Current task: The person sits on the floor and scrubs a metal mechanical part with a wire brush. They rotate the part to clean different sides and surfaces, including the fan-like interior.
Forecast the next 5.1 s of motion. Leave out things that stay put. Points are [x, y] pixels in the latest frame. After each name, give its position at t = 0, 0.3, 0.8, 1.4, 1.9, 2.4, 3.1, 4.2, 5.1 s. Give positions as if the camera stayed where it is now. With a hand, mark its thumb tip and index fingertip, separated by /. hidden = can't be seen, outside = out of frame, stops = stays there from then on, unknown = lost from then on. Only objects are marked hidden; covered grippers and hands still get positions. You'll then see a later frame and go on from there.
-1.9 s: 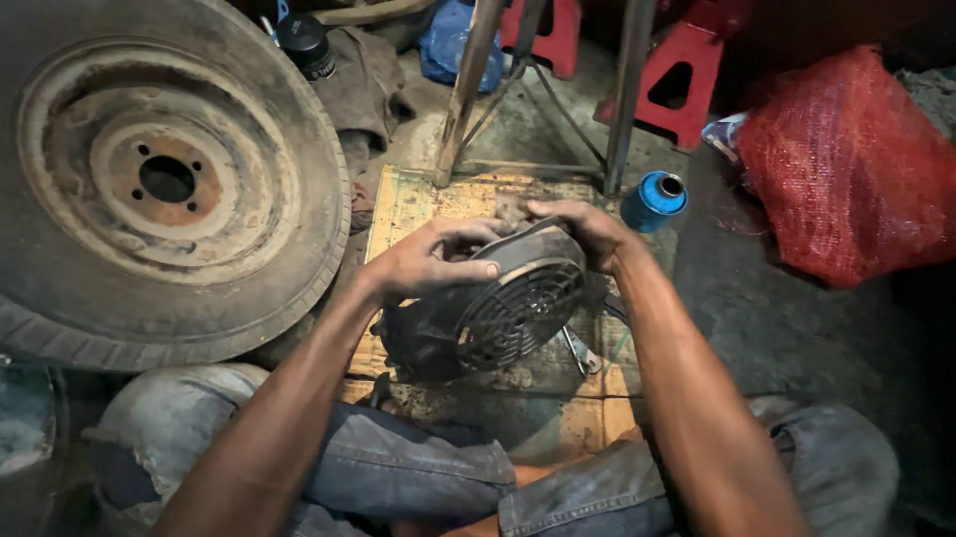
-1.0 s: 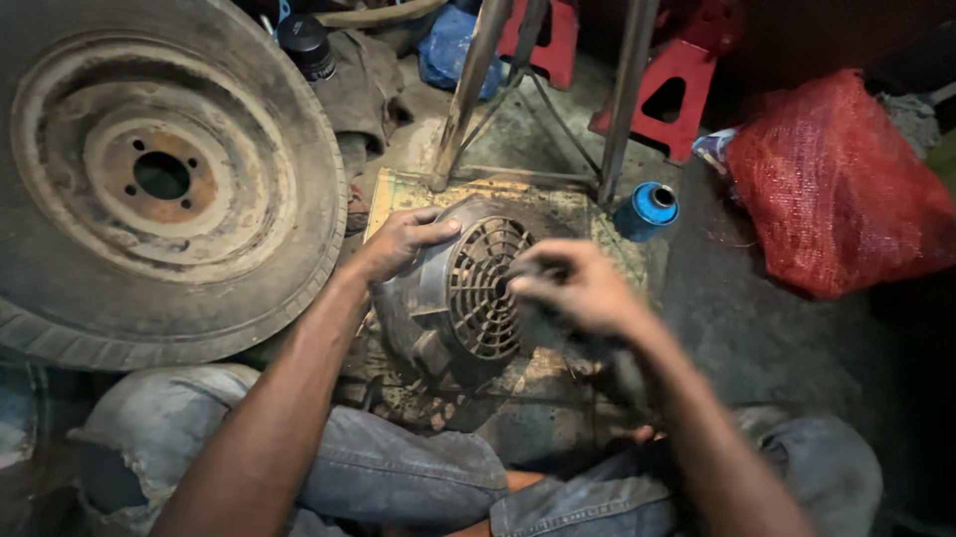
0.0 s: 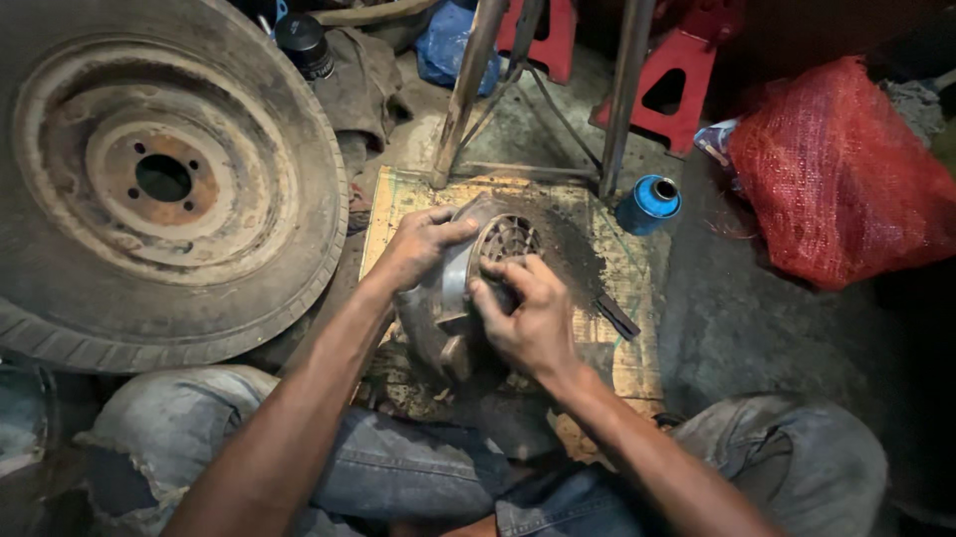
round dark fan cover with grille: [460, 295] [463, 298] [468, 297] [473, 294] [478, 320] [471, 322] [485, 317] [460, 296] [459, 305]
dirty grey rag: [523, 385] [528, 352] [530, 348] [539, 352] [524, 336] [515, 318] [446, 221] [629, 313] [515, 377]
left hand: [473, 226]/[480, 223] [477, 227]/[487, 224] [467, 222]/[495, 241] [486, 254]/[501, 256] [434, 252]/[424, 254] [483, 285]/[489, 284] [438, 196]/[435, 191] [447, 215]/[458, 230] [461, 212]/[483, 222]
right hand: [482, 281]/[489, 266] [490, 271]/[497, 260] [501, 276]/[510, 255] [508, 266]/[519, 239] [479, 234]/[498, 233] [493, 223]/[511, 221] [499, 222]/[510, 210] [621, 225]/[597, 221] [483, 285]/[489, 262]

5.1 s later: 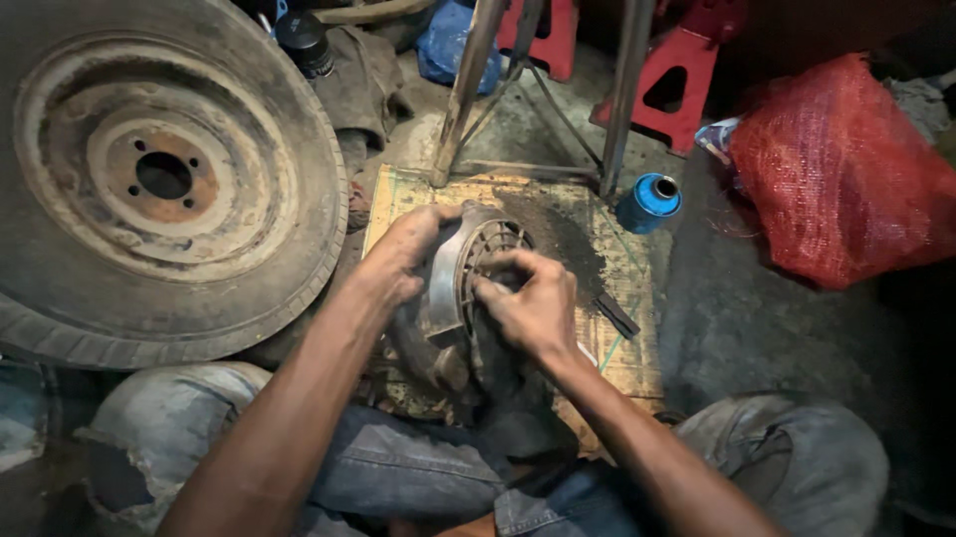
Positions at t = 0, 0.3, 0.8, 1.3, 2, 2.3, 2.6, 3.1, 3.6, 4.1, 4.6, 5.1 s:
round dark fan cover with grille: [456, 301] [461, 305] [465, 293] [478, 304] [490, 319] [504, 317] [506, 314] [507, 308] [514, 319] [512, 310] [508, 313] [517, 311]
dirty grey rag: [511, 373] [516, 365] [506, 360] [526, 355] [545, 342] [559, 344] [557, 334] [551, 330] [561, 338] [557, 331] [554, 328] [565, 333]
left hand: [457, 208]/[479, 218] [469, 208]/[497, 219] [465, 226]/[495, 238] [485, 278]/[498, 259] [505, 267]/[502, 248] [492, 278]/[513, 258] [517, 289]/[524, 285] [516, 265]/[509, 262] [516, 272]/[520, 250] [530, 254]/[523, 253] [519, 247]/[489, 250] [531, 290]/[548, 273]
right hand: [479, 280]/[486, 258] [490, 288]/[496, 238] [491, 293]/[512, 275] [505, 287]/[526, 212] [519, 222]/[532, 214] [536, 212]/[551, 216] [541, 208]/[556, 214] [543, 206]/[552, 210] [545, 206]/[556, 212] [546, 210]/[554, 215] [552, 203]/[554, 213] [563, 201]/[565, 214]

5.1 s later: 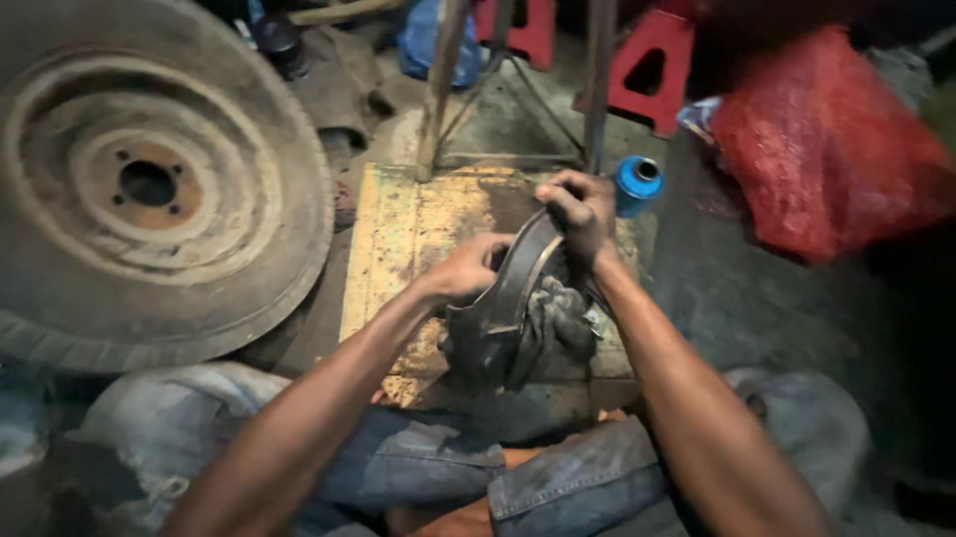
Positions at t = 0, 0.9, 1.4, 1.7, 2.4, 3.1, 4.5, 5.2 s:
round dark fan cover with grille: [505, 301] [484, 329] [501, 299] [505, 301] [439, 286] [419, 288] [430, 289] [440, 290]
dirty grey rag: [553, 321] [508, 337] [549, 296] [464, 253] [578, 243] [600, 257] [518, 356] [522, 366]
left hand: [518, 280]/[534, 262] [484, 242]/[474, 240] [526, 275]/[519, 251] [465, 264]/[444, 250] [402, 222]/[415, 233] [380, 209]/[408, 212] [448, 203]/[474, 220] [458, 197]/[484, 222]
right hand: [546, 191]/[548, 203] [510, 222]/[512, 226] [551, 191]/[547, 205] [555, 190]/[549, 200] [555, 213]/[558, 200] [624, 230]/[634, 233] [471, 263]/[479, 241] [483, 272]/[487, 256]

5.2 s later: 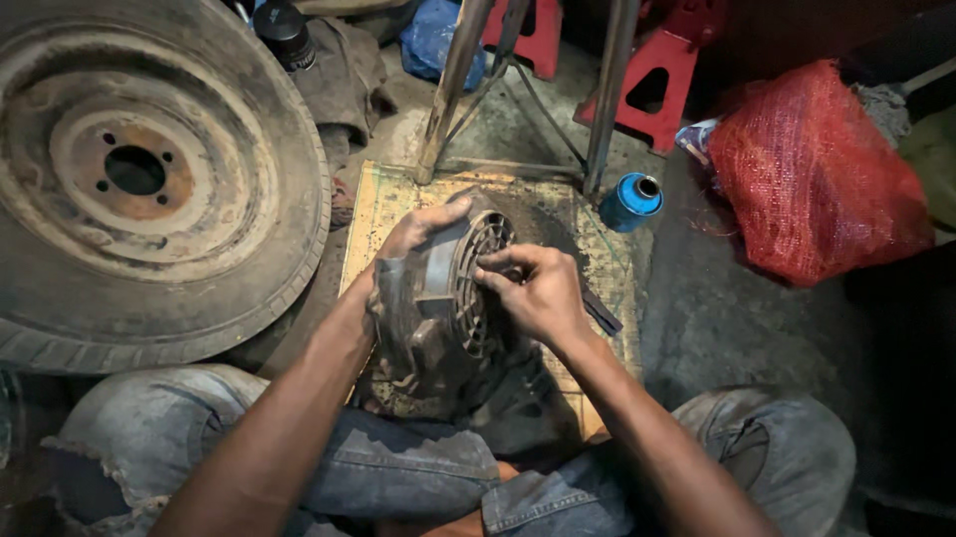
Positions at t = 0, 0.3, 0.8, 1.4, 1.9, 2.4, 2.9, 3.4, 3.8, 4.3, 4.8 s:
round dark fan cover with grille: [442, 295] [442, 297] [450, 297] [448, 302] [454, 304] [454, 306] [455, 301] [448, 304] [450, 293] [418, 293] [418, 309]
dirty grey rag: [520, 373] [517, 373] [516, 357] [506, 336] [508, 323] [515, 316] [412, 252] [441, 197] [495, 191] [636, 216] [573, 352]
left hand: [464, 202]/[488, 228] [458, 196]/[491, 225] [468, 259]/[484, 267] [459, 256]/[457, 238] [495, 269]/[500, 256] [463, 274]/[478, 259] [405, 243]/[388, 235] [435, 189]/[436, 181] [457, 184]/[480, 189] [415, 237]/[420, 231] [362, 196]/[412, 216]
right hand: [483, 277]/[487, 262] [486, 270]/[489, 252] [503, 267]/[504, 248] [498, 207]/[514, 220] [513, 195]/[537, 214] [508, 207]/[530, 222] [521, 211]/[538, 228] [498, 211]/[516, 223] [519, 182]/[513, 179] [663, 163]/[656, 176] [547, 337]/[523, 315]

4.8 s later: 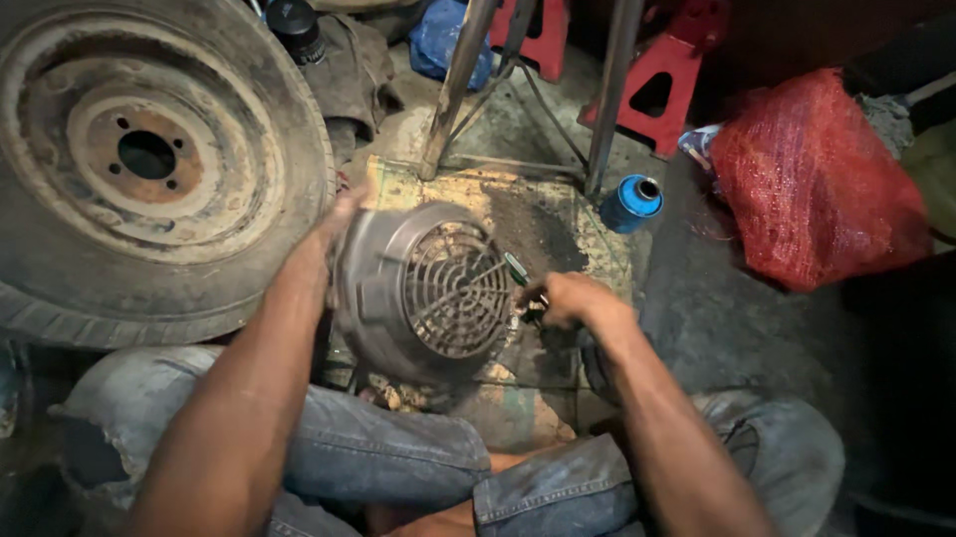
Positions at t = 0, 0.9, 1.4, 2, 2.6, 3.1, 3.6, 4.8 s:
round dark fan cover with grille: [426, 295] [444, 297] [447, 291] [449, 294] [456, 294] [451, 288] [459, 284] [454, 291]
dirty grey rag: [575, 346] [513, 311] [511, 327] [512, 311] [511, 296] [536, 321] [553, 329] [495, 322]
left hand: [375, 182]/[422, 205] [427, 185]/[446, 199] [427, 176]/[453, 198] [434, 180]/[460, 203] [428, 177]/[436, 183] [441, 179]/[470, 205] [489, 232]/[503, 249] [421, 255]/[415, 245]
right hand: [550, 330]/[527, 308] [473, 266]/[473, 250] [474, 258]/[481, 251] [484, 257]/[491, 237] [475, 284]/[484, 254] [487, 261]/[495, 232] [500, 263]/[519, 217] [507, 232]/[515, 237]

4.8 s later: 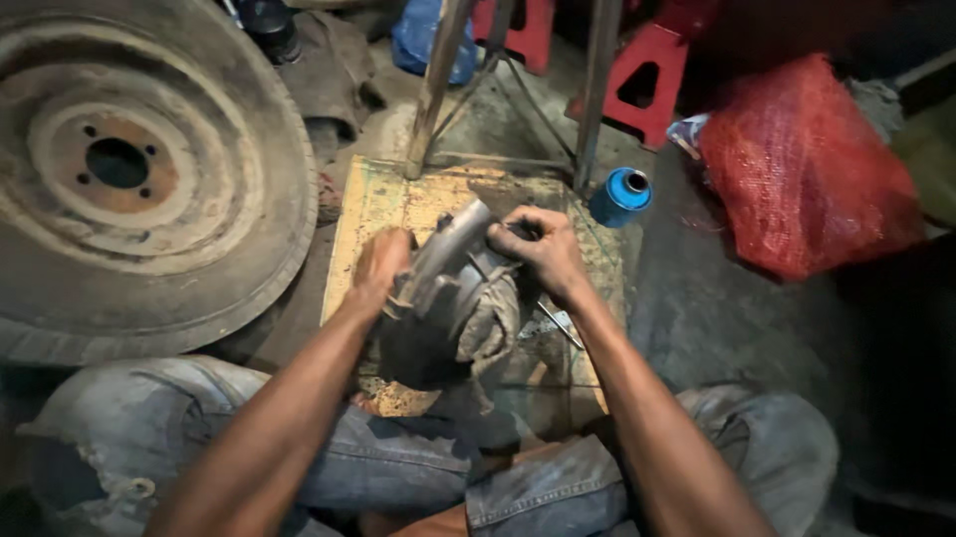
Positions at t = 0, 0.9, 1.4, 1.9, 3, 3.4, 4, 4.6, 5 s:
dirty grey rag: [490, 325] [421, 178] [511, 198] [604, 258] [519, 333] [526, 334] [533, 330] [541, 331] [535, 325]
left hand: [413, 260]/[406, 250] [419, 195]/[428, 175] [436, 255]/[482, 224] [390, 209]/[436, 205] [404, 207]/[443, 199] [407, 209]/[446, 199] [412, 211]/[444, 205] [436, 212]/[462, 207] [430, 213]/[473, 234]
right hand: [498, 236]/[506, 241] [477, 226]/[484, 227] [521, 187]/[516, 187] [643, 203]/[621, 188] [459, 266]/[466, 249] [469, 264]/[466, 241] [469, 259]/[477, 241] [481, 275]/[482, 252] [504, 204]/[510, 227]

